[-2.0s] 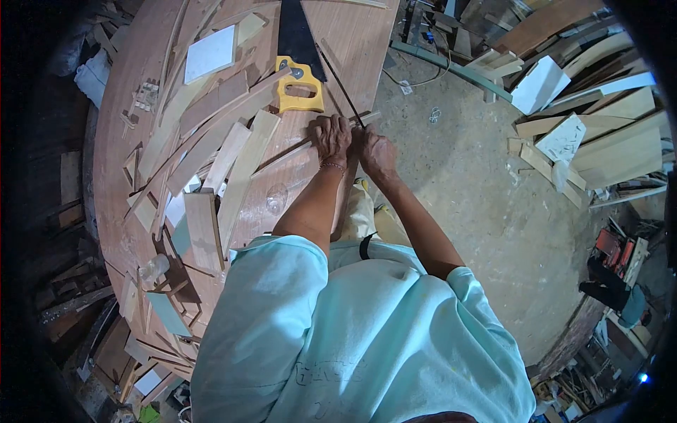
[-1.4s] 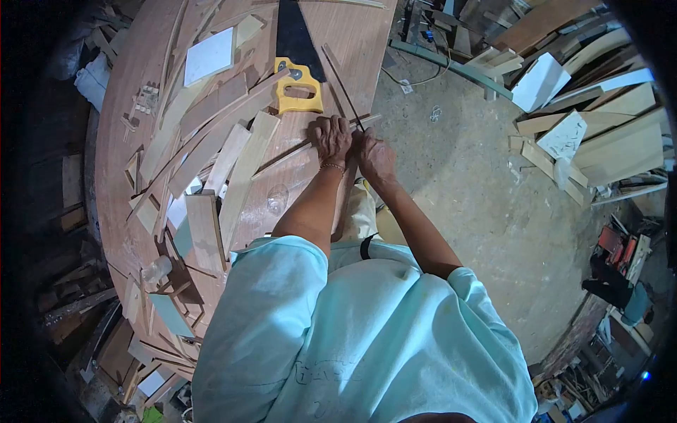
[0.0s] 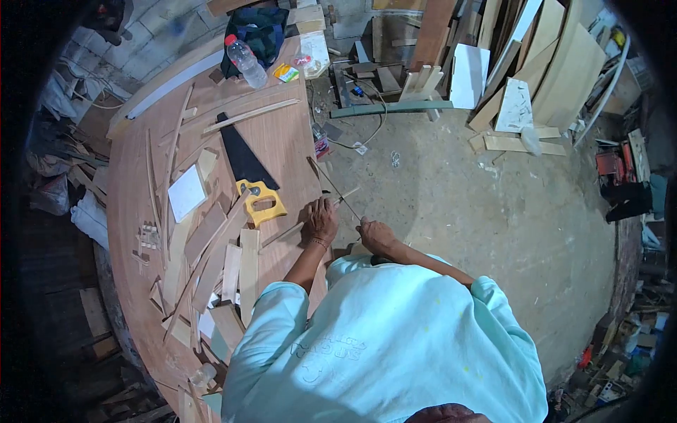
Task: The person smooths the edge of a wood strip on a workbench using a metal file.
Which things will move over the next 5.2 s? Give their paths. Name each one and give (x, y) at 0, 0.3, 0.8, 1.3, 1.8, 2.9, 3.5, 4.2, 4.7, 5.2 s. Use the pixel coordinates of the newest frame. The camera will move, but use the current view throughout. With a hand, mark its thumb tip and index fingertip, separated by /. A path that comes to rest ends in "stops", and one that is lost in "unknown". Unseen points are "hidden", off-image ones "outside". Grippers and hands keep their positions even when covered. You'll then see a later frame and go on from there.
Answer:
long thin metal file: (337, 191) (348, 194) (342, 215) (337, 208) (337, 212) (335, 203) stops
thin flat wood strip: (304, 220) (312, 224) (298, 247) (296, 235) stops
left hand: (334, 207)/(328, 203) (345, 209)/(341, 204) (334, 221)/(324, 217) (332, 218)/(322, 214) (333, 216)/(323, 213) (335, 219)/(324, 215) (335, 230)/(327, 219) (331, 224)/(325, 217) (328, 223)/(322, 216) (326, 222)/(323, 214)
right hand: (358, 230)/(365, 227) (365, 233)/(372, 231) (356, 239)/(364, 242) (346, 241)/(353, 243) (354, 241)/(357, 240) (351, 235)/(354, 226) (351, 234)/(355, 229) (349, 234)/(352, 234) stops

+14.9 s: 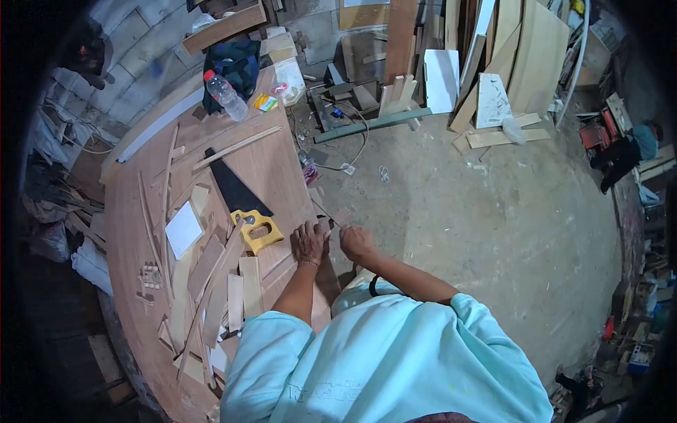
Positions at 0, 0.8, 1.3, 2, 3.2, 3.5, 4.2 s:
long thin metal file: (327, 214) (328, 218) (325, 215) (332, 221) (329, 218) (329, 220) (328, 200)
right hand: (346, 238)/(348, 238) (348, 238)/(352, 239) (346, 236)/(347, 238) (353, 248)/(356, 248) (350, 237)/(356, 242) (350, 234)/(354, 239) (353, 221)/(354, 222)

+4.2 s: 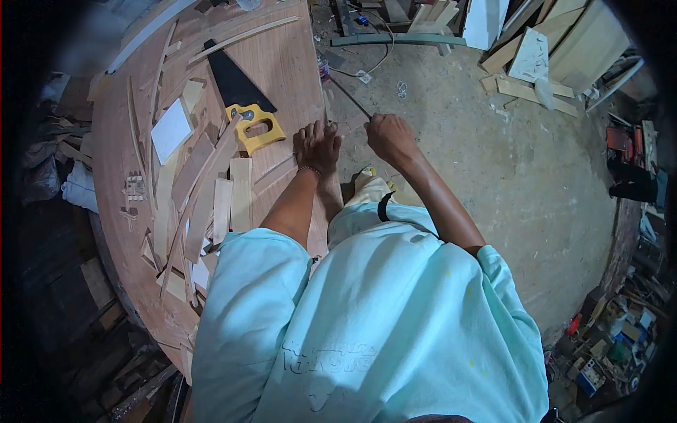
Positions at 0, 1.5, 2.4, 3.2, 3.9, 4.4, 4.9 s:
long thin metal file: (350, 98) (340, 113) (342, 115) (340, 114) (344, 117) stops
right hand: (376, 128)/(376, 129) (358, 137)/(365, 139) (361, 144)/(364, 138) (360, 144)/(362, 145) (360, 147)/(363, 150) (362, 152)/(363, 152) (366, 156)/(368, 155)

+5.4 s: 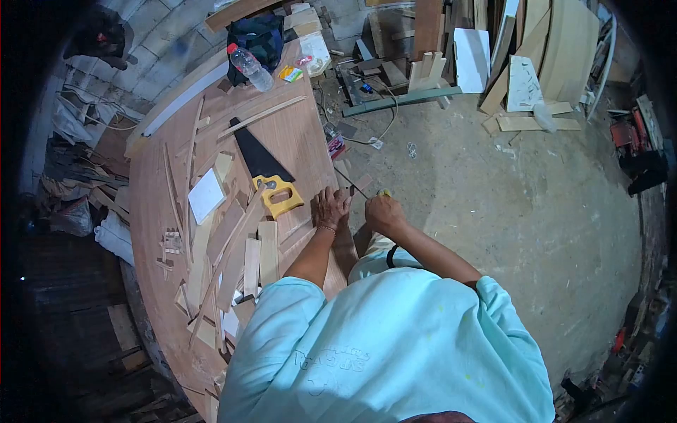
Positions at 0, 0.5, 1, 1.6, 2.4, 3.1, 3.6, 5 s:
long thin metal file: (351, 184) (350, 181) (351, 183) (349, 181) (352, 181) (355, 186) (355, 185) (366, 171)
right hand: (370, 211)/(373, 212) (368, 210)/(371, 210) (370, 210)/(372, 213) (367, 208)/(369, 208) (368, 208)/(372, 209) (374, 211)/(378, 212) (374, 215)/(376, 217) (379, 193)/(386, 196)

